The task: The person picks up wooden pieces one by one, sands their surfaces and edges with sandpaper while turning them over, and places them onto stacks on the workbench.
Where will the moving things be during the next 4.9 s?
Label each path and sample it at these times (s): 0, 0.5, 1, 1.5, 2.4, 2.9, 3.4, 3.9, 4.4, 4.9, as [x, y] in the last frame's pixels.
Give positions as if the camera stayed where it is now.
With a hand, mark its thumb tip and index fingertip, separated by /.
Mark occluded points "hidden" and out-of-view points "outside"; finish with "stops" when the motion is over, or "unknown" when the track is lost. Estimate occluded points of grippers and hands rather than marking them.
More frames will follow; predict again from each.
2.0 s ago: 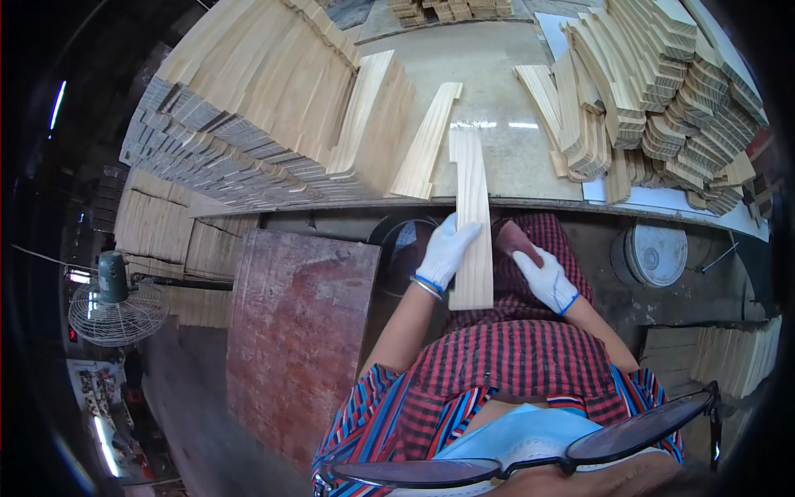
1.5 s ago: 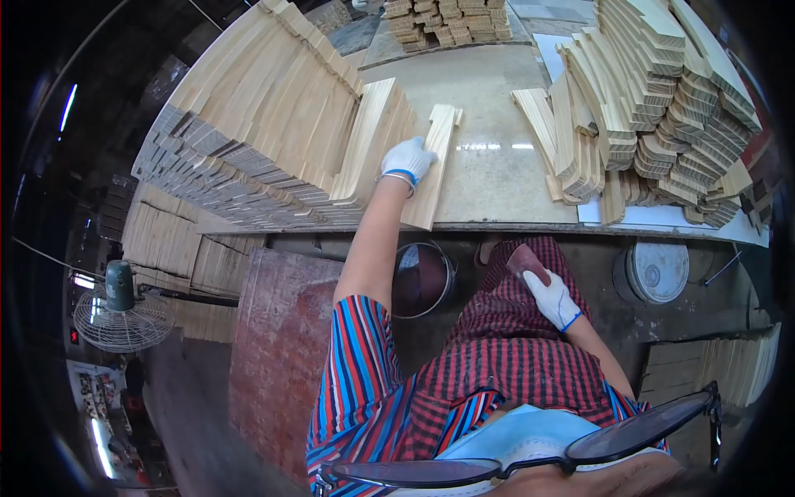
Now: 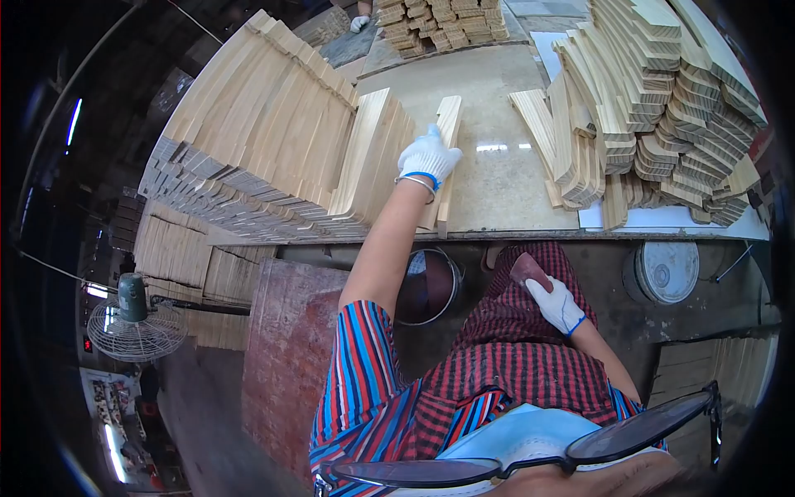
notched pale wooden piece: [440, 159] [424, 165] [429, 163] [429, 164] [428, 166] [417, 169] stops
left hand: [453, 152]/[431, 135] [434, 161]/[413, 145] [441, 160]/[417, 145] [426, 148]/[418, 147] [443, 166]/[415, 150] [533, 231]/[564, 222] [564, 482]/[627, 453] outside outside outside

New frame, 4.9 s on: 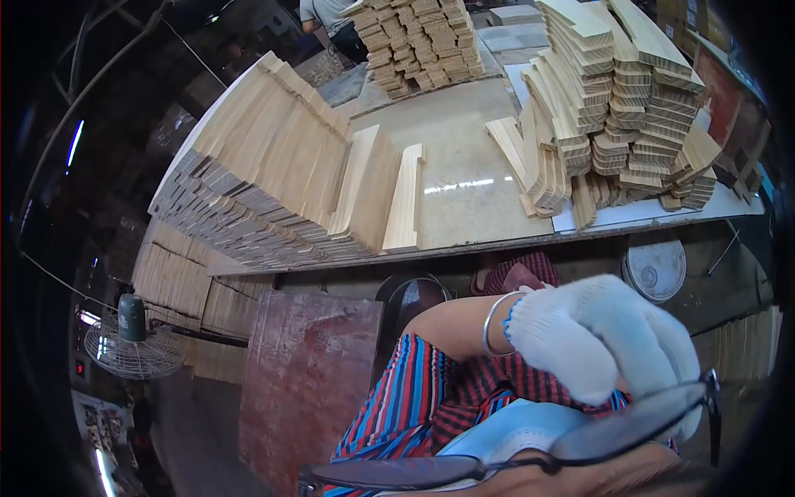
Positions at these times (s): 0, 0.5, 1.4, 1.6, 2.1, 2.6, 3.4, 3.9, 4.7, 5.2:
notched pale wooden piece: [578, 16] [578, 16] [578, 16] [578, 16] [591, 12] [485, 101] [459, 258] [461, 253] [457, 272] [457, 265]
reddish folded sandpaper: [522, 278] [522, 281] [531, 289] [523, 281] [528, 281] [535, 271] [464, 240] [460, 198] [467, 212] [495, 217]
left hand: [598, 415]/[651, 420] [588, 409]/[679, 405] [574, 257]/[577, 233] [541, 161]/[524, 132] [604, 15]/outside [495, 136]/[463, 97] [460, 297]/[438, 255] [462, 298]/[438, 256] [459, 310]/[435, 269] [466, 289]/[441, 245]
right hand: [518, 295]/[520, 295] [521, 290]/[522, 292] [523, 289]/[519, 287] [522, 289]/[521, 291] [527, 282]/[525, 284] [534, 284]/[529, 280] [465, 252]/[451, 236] [462, 216]/[447, 198] [459, 232]/[448, 217] [495, 233]/[481, 210]

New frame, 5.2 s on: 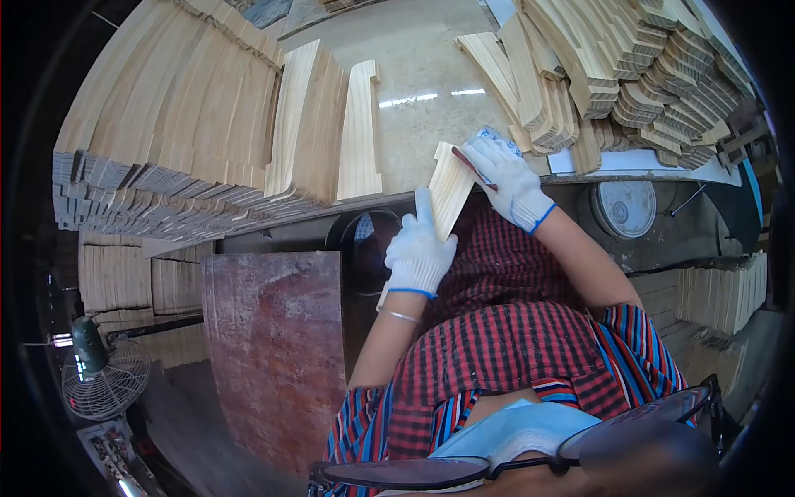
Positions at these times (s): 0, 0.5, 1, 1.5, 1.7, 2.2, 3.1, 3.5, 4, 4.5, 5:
notched pale wooden piece: [436, 214] [436, 208] [444, 221] [437, 233] [436, 231] [435, 234] [440, 235] [441, 237] [450, 236] [453, 243] [455, 245]
reddish folded sandpaper: [482, 154] [482, 161] [504, 157] [453, 155] [443, 138] [439, 148] [467, 177] [469, 164] [486, 161] [488, 186] [490, 187]
left hand: [449, 242]/[415, 190] [445, 240]/[415, 186] [449, 243]/[424, 201] [423, 228]/[450, 228] [423, 225]/[449, 228] [418, 221]/[449, 223] [428, 216]/[455, 220] [428, 217]/[453, 222] [435, 210]/[461, 218] [442, 221]/[466, 226] [445, 222]/[465, 228]
right hand: [482, 173]/[465, 144] [476, 178]/[466, 164] [502, 170]/[493, 138] [459, 170]/[439, 148] [450, 156]/[426, 135] [448, 166]/[423, 147] [479, 185]/[472, 152] [480, 168]/[474, 137] [482, 180]/[473, 158] [477, 199]/[469, 169] [480, 197]/[469, 164]

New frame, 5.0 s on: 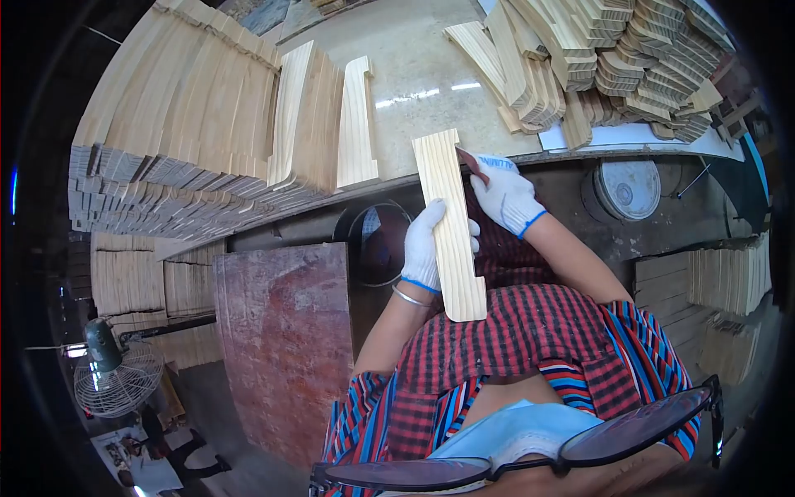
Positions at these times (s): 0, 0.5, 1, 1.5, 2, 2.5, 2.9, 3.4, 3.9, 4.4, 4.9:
notched pale wooden piece: [450, 224] [466, 231] [446, 211] [388, 76] [376, 89] [389, 96] [471, 225] stops
reddish folded sandpaper: [482, 166] [483, 155] [504, 153] [479, 126] [482, 139] [507, 144] [503, 147] [495, 159] [484, 153] [483, 167] [490, 171]
left hand: [439, 201]/[459, 207] [438, 217]/[434, 203] [446, 185]/[442, 159] [423, 96]/[415, 97] [407, 96]/[400, 96] [405, 95]/[401, 93] [466, 212]/[488, 220] [469, 215]/[488, 221] [468, 215]/[490, 222] [461, 212]/[486, 217] [457, 215]/[485, 220]
right hand: [473, 177]/[460, 145] [475, 171]/[462, 142] [498, 169]/[493, 143] [460, 141]/[455, 122] [462, 144]/[466, 141] [495, 159]/[483, 136] [505, 165]/[497, 133] [494, 175]/[485, 146] [481, 168]/[474, 149] [479, 180]/[468, 154] [490, 190]/[468, 155]

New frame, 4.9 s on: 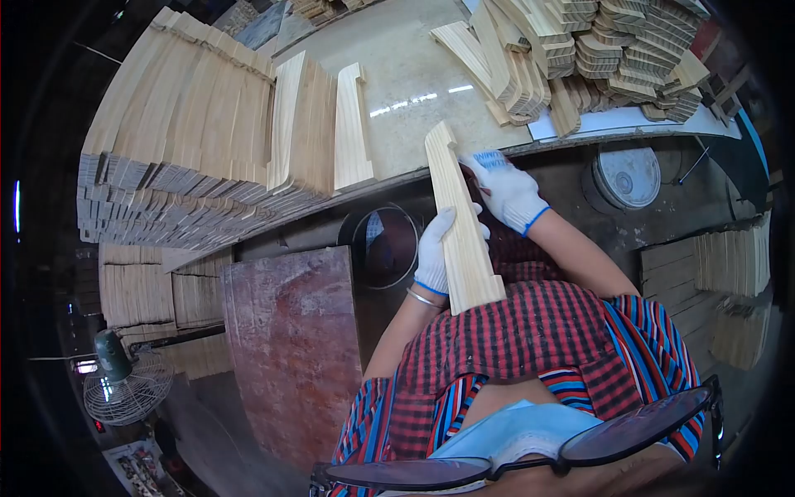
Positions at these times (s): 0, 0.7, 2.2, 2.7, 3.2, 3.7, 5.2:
notched pale wooden piece: [461, 219] [439, 222] [433, 225] [437, 225] [437, 226] [436, 226] [438, 212]
reddish folded sandpaper: [482, 165] [455, 138] [432, 168] [428, 130] [424, 155] [441, 210] [449, 131]
left hand: [450, 208]/[479, 212] [425, 202]/[457, 199] [406, 223]/[449, 211] [408, 225]/[453, 218] [406, 223]/[451, 217] [400, 223]/[436, 210] [456, 224]/[412, 189]
right hand: [483, 183]/[460, 151] [459, 159]/[427, 132] [431, 186]/[409, 167] [425, 162]/[404, 146] [419, 175]/[411, 170] [440, 229]/[418, 204] [438, 156]/[423, 137]

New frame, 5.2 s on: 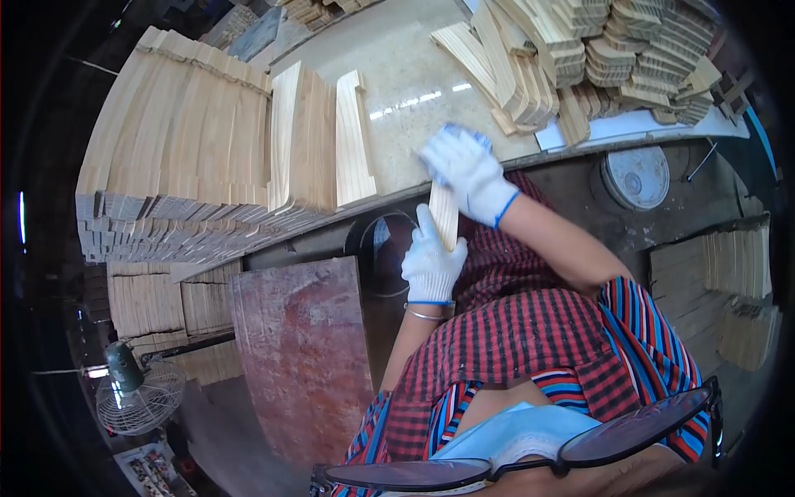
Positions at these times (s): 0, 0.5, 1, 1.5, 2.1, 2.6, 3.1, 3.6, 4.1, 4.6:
reddish folded sandpaper: [452, 144] [453, 146] [441, 145] [450, 151] [459, 148] [459, 151] [490, 155] [506, 171] [412, 201] [447, 156]
right hand: [441, 171]/[425, 152] [452, 168]/[430, 150] [442, 166]/[425, 154] [455, 171]/[430, 157] [467, 165]/[441, 148] [462, 166]/[448, 145] [492, 178]/[471, 159] [510, 192]/[492, 166] [418, 222]/[401, 209] [441, 180]/[420, 168]

